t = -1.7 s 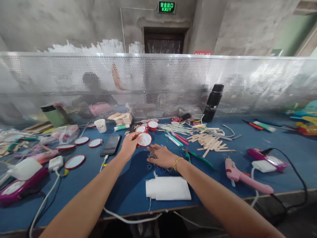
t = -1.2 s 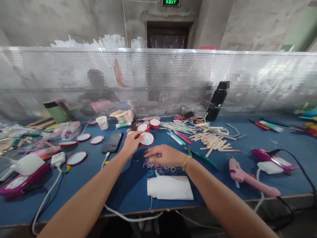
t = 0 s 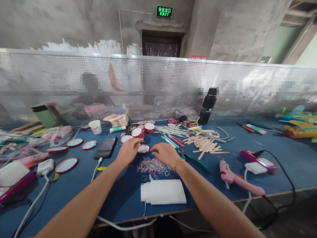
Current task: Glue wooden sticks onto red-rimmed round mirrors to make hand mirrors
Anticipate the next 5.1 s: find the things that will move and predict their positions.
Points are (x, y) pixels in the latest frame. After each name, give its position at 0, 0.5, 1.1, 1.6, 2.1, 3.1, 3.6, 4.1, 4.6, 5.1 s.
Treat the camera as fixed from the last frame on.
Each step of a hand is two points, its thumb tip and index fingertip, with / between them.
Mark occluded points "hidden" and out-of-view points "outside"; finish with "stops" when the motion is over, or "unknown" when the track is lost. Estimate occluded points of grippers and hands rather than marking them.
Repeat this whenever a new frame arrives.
left hand: (139, 145)/(144, 141) (144, 153)/(145, 150) (139, 145)/(145, 139) (146, 143)/(148, 143) (138, 135)/(138, 143) (144, 143)/(143, 143) (143, 140)/(144, 144) (147, 145)/(145, 142) (145, 142)/(142, 147) (140, 137)/(140, 147)
right hand: (153, 152)/(150, 151) (157, 152)/(149, 150) (154, 145)/(149, 142) (158, 143)/(157, 141) (194, 135)/(194, 136) (148, 148)/(149, 151) (145, 152)/(148, 155) (145, 152)/(145, 153) (146, 154)/(147, 154) (145, 151)/(147, 155)

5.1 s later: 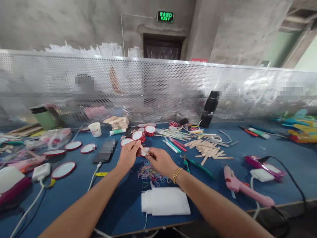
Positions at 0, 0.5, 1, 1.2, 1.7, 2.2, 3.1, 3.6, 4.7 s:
flat wooden stick: (143, 150) (147, 154) (150, 163) (150, 163) (150, 163) (150, 153) (134, 142) (150, 152) (155, 146)
left hand: (141, 141)/(141, 151) (143, 151)/(141, 160) (144, 149)/(140, 157) (142, 147)/(140, 155) (143, 149)/(140, 155) (151, 155)/(151, 157) (136, 137)/(140, 141) (151, 154)/(153, 162) (147, 151)/(146, 155)
right hand: (147, 156)/(148, 160) (152, 154)/(150, 154) (151, 154)/(149, 152) (155, 153)/(152, 153) (156, 161)/(154, 161) (154, 156)/(153, 156) (154, 152)/(155, 154) (153, 154)/(150, 152) (160, 141)/(162, 146)

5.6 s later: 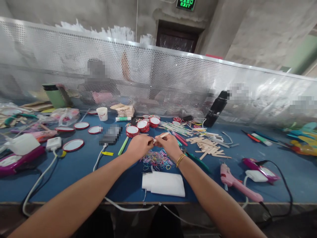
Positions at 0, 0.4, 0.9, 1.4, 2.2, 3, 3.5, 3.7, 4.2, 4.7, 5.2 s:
flat wooden stick: (161, 136) (161, 136) (160, 136) (159, 137) (162, 134) (164, 133) (164, 133) (164, 132) (169, 130) (167, 131) (163, 133)
left hand: (151, 142)/(150, 147) (151, 141)/(150, 147) (153, 143)/(152, 148) (152, 143)/(151, 150) (153, 141)/(151, 147) (157, 139)/(153, 141) (158, 136)/(154, 140) (158, 136)/(154, 140) (160, 140)/(156, 143) (161, 169)/(163, 167) (156, 137)/(154, 139)
right hand: (155, 137)/(156, 140) (156, 136)/(156, 138) (156, 137)/(156, 141) (154, 139)/(157, 144) (155, 136)/(157, 139) (157, 133)/(158, 137) (158, 132)/(158, 137) (159, 131)/(158, 137) (165, 126)/(164, 131) (162, 129)/(162, 132) (158, 132)/(159, 134)

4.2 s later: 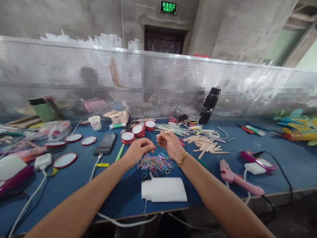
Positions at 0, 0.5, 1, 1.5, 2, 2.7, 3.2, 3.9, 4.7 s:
flat wooden stick: (164, 133) (162, 135) (159, 137) (158, 139) (160, 138) (159, 138) (158, 139) (159, 138) (160, 137)
left hand: (156, 146)/(153, 148) (160, 177)/(162, 174) (152, 142)/(150, 144) (151, 144)/(148, 146) (148, 140)/(146, 141) (152, 142)/(149, 146) (149, 143)/(146, 146) (153, 143)/(150, 147) (153, 143)/(149, 146)
right hand: (160, 130)/(160, 135) (157, 134)/(158, 136) (153, 137)/(155, 139) (151, 141)/(152, 141) (152, 139)/(153, 139) (152, 141)/(153, 139) (150, 141)/(152, 140) (153, 138)/(154, 140) (154, 137)/(155, 141)

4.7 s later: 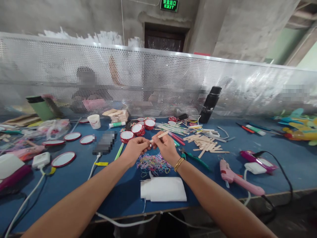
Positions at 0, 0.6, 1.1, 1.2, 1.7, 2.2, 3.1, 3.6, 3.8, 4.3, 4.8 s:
flat wooden stick: (160, 136) (159, 138) (159, 140) (162, 137) (162, 137) (160, 138) (160, 137) (160, 136) (163, 134) (157, 133) (145, 138)
left hand: (153, 142)/(149, 145) (149, 144)/(148, 147) (144, 143)/(145, 145) (143, 141)/(144, 142) (153, 140)/(150, 145) (148, 145)/(147, 147) (153, 139)/(150, 142) (152, 139)/(149, 144) (153, 144)/(151, 150) (160, 159)/(161, 153) (143, 131)/(143, 136)
right hand: (153, 136)/(154, 140) (151, 137)/(154, 144) (152, 138)/(154, 145) (156, 134)/(157, 142) (155, 135)/(157, 141) (153, 137)/(156, 143) (154, 135)/(157, 140) (154, 135)/(157, 140) (158, 131)/(159, 136) (159, 133)/(158, 132) (150, 140)/(148, 146)

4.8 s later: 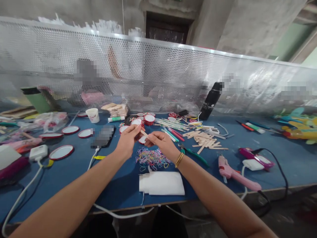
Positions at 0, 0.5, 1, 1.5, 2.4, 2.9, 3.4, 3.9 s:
left hand: (142, 125)/(143, 131) (144, 126)/(144, 133) (141, 124)/(142, 132) (146, 129)/(147, 133) (145, 130)/(147, 137) (148, 130)/(145, 137) (148, 129)/(148, 138) (150, 132)/(147, 139)
right hand: (149, 134)/(147, 141) (154, 128)/(153, 135) (154, 137)/(154, 139) (157, 140)/(156, 141) (153, 145)/(154, 145) (153, 144)/(155, 145) (154, 144)/(155, 144) (156, 143)/(155, 143)

